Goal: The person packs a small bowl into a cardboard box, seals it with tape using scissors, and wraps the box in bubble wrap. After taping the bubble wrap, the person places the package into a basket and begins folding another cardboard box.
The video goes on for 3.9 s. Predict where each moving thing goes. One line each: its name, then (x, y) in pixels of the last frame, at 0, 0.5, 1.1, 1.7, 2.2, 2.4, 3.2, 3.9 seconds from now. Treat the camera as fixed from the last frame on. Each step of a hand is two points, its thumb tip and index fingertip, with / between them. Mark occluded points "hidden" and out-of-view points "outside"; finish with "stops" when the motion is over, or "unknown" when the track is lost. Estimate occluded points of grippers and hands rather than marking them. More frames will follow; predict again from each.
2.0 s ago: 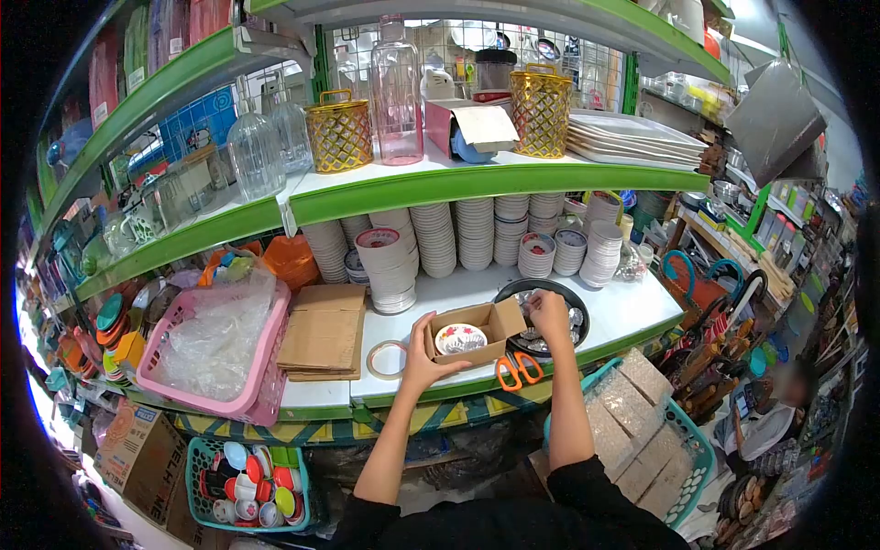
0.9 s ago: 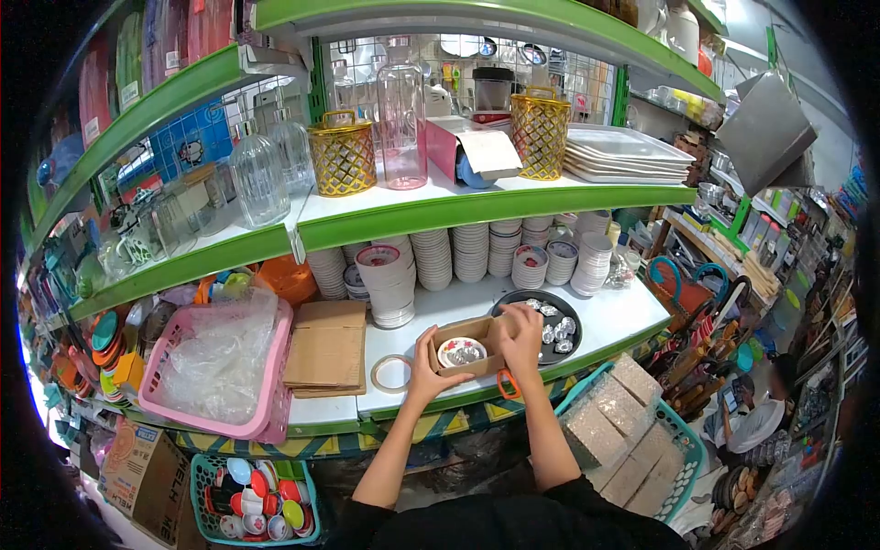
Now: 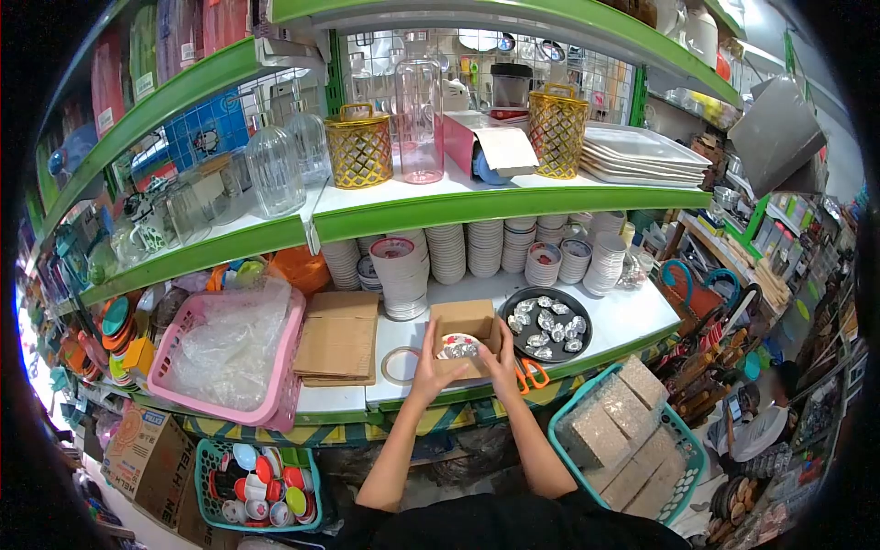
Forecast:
roll of clear tape: (401, 364) (401, 364) (401, 364) (401, 364) (401, 364) (401, 364) (402, 367) (413, 348)
left hand: (459, 362)/(427, 320) (459, 378)/(445, 323) (451, 353)/(442, 328) (451, 352)/(426, 319) (451, 352)/(443, 335) (451, 353)/(444, 339) (417, 383)/(415, 374) (427, 364)/(420, 352)
right hand: (479, 345)/(500, 319) (478, 381)/(485, 324) (481, 348)/(491, 322) (480, 347)/(496, 311) (480, 348)/(481, 330) (480, 348)/(480, 332) (481, 347)/(480, 335) (469, 356)/(471, 339)

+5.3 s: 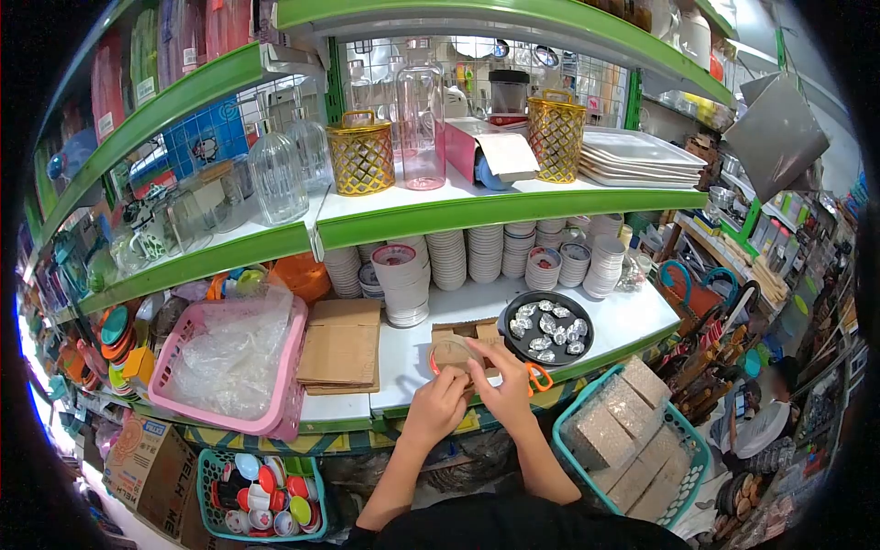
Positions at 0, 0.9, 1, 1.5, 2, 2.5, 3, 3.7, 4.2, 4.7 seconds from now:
roll of clear tape: (452, 360) (449, 373) (448, 375) (446, 374) (452, 372) (453, 370) (455, 375) (461, 377) (454, 365) (451, 365)
left hand: (466, 393)/(469, 380) (465, 409)/(462, 397) (464, 410)/(461, 398) (460, 408)/(456, 398) (459, 407)/(459, 395) (464, 404)/(462, 393) (471, 407)/(467, 396) (470, 405)/(463, 393) (465, 390)/(457, 380) (462, 387)/(450, 371)
right hand: (470, 364)/(470, 341) (462, 375)/(473, 371) (463, 377)/(474, 378) (459, 376)/(469, 370) (466, 375)/(471, 364) (478, 374)/(480, 368) (478, 368)/(483, 364) (483, 348)/(486, 346) (449, 329)/(455, 324) (444, 325)/(447, 321)

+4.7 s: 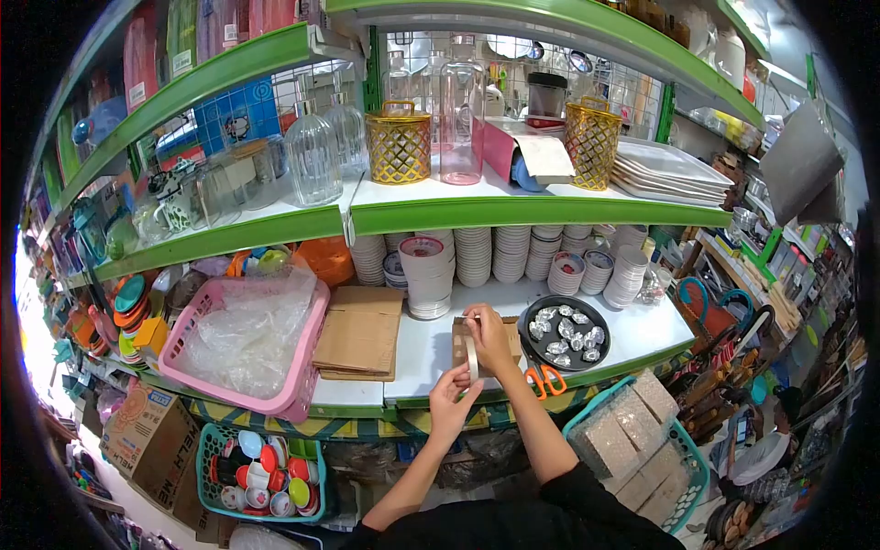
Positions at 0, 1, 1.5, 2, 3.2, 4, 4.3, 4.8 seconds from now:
roll of clear tape: (470, 360) (470, 364) (467, 369) (466, 370) (462, 374) (463, 377) (458, 376) (456, 375)
right hand: (467, 321)/(470, 317) (463, 328)/(466, 323) (464, 331)/(467, 327) (467, 332)/(468, 327) (460, 342)/(462, 324) (457, 344)/(460, 326) (458, 340)/(461, 325) (460, 329)/(464, 325)

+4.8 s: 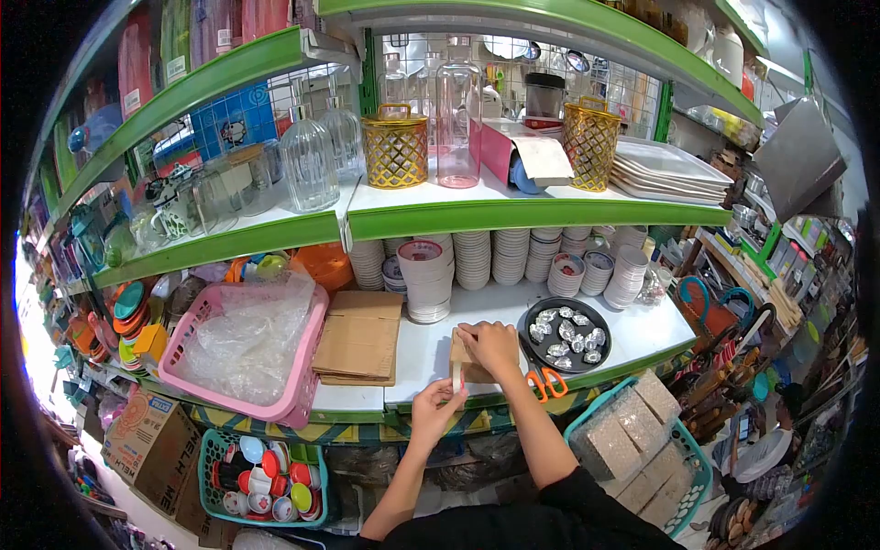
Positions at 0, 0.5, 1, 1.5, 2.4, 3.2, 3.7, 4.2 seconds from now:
roll of clear tape: (457, 379) (456, 383) (452, 381) (451, 382) (450, 382) (453, 384) (451, 385) (407, 395)
orange-handled scissors: (543, 379) (543, 379) (535, 384) (535, 379) (523, 373) (502, 373) stops
left hand: (463, 392)/(458, 381) (464, 394)/(458, 381) (450, 384)/(450, 380) (448, 384)/(450, 380) (447, 387)/(449, 379) (452, 390)/(453, 382) (451, 390)/(452, 385) (406, 391)/(408, 382)
right hand: (460, 333)/(464, 328) (456, 354)/(463, 322) (542, 359)/(545, 352) (531, 382)/(547, 367) (532, 389)/(534, 363) (514, 384)/(509, 364) stops

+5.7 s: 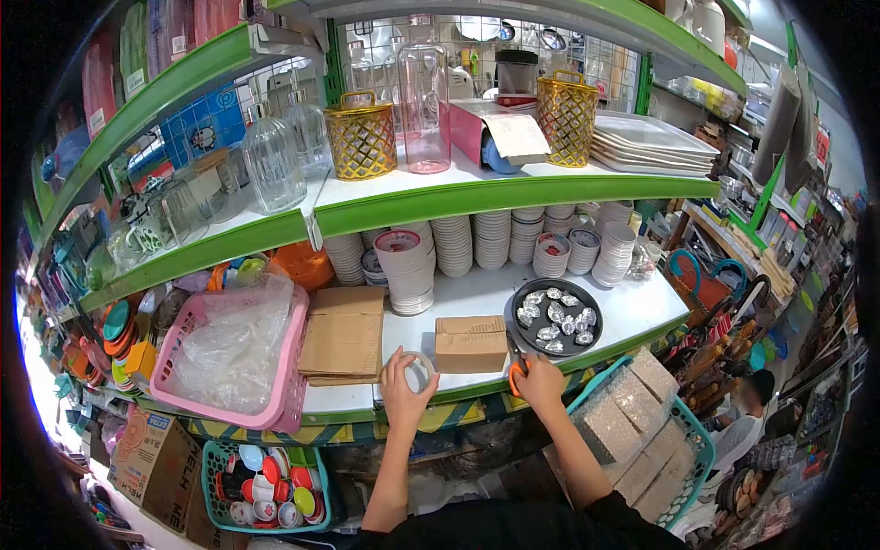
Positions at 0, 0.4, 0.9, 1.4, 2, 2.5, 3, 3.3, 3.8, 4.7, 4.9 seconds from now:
sheet of bubble wrap: hidden hidden hidden hidden (214, 355) (224, 351) (199, 328) (202, 353) (209, 348) (207, 349) (234, 351)
left hand: (435, 376)/(412, 359) (436, 378)/(414, 355) (435, 377)/(423, 358) (400, 387)/(387, 370) (281, 423)/(258, 406) (230, 390)/(216, 379) (223, 361)/(192, 361) (218, 369)/(206, 359) (194, 361)/(198, 364) (204, 370)/(198, 362) (214, 361)/(200, 342)
right hand: (515, 371)/(525, 359) (510, 364)/(520, 346) (513, 357)/(518, 338) (453, 352)/(453, 333) (278, 389)/(265, 371) (240, 371)/(228, 349) (223, 334)/(214, 322) (223, 352)/(210, 338) (227, 312)/(227, 307) (219, 322)/(217, 316) (250, 317)/(244, 321)

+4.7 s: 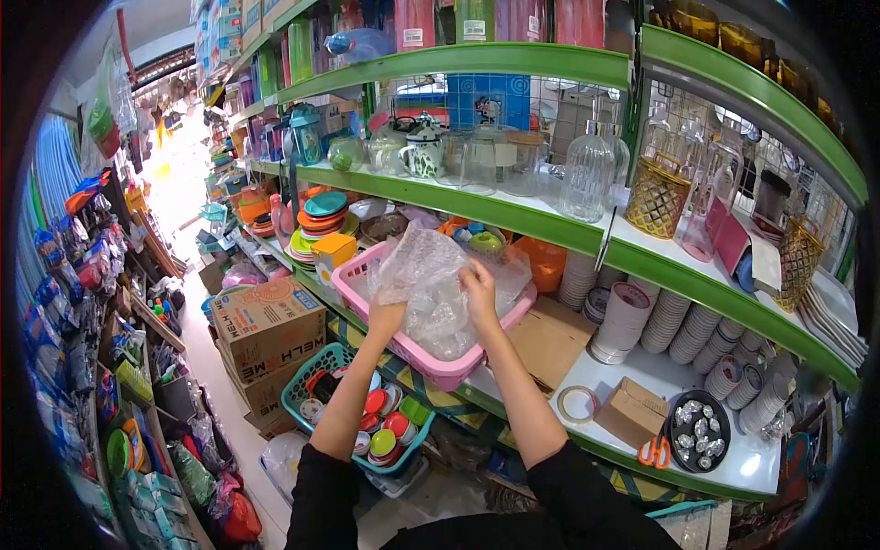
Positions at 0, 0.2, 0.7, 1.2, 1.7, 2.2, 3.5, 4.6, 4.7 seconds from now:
sheet of bubble wrap: (429, 283) (457, 301) (534, 335) (615, 368) (626, 387) (643, 383) (643, 402) (658, 384) (657, 380)
left hand: (410, 296)/(405, 286) (427, 296)/(423, 273) (524, 293)/(520, 285) (598, 323)/(587, 330) (611, 321)/(606, 345) (628, 315)/(623, 342) (637, 352)/(637, 316) (628, 379)/(634, 346) (619, 379)/(626, 353)
right hand: (457, 269)/(456, 263) (492, 284)/(481, 283) (546, 330)/(539, 324) (644, 351)/(633, 356) (672, 376)/(663, 388) (683, 388)/(678, 398) (677, 387)/(687, 378) (674, 410)/(687, 387) (675, 411)/(685, 391)

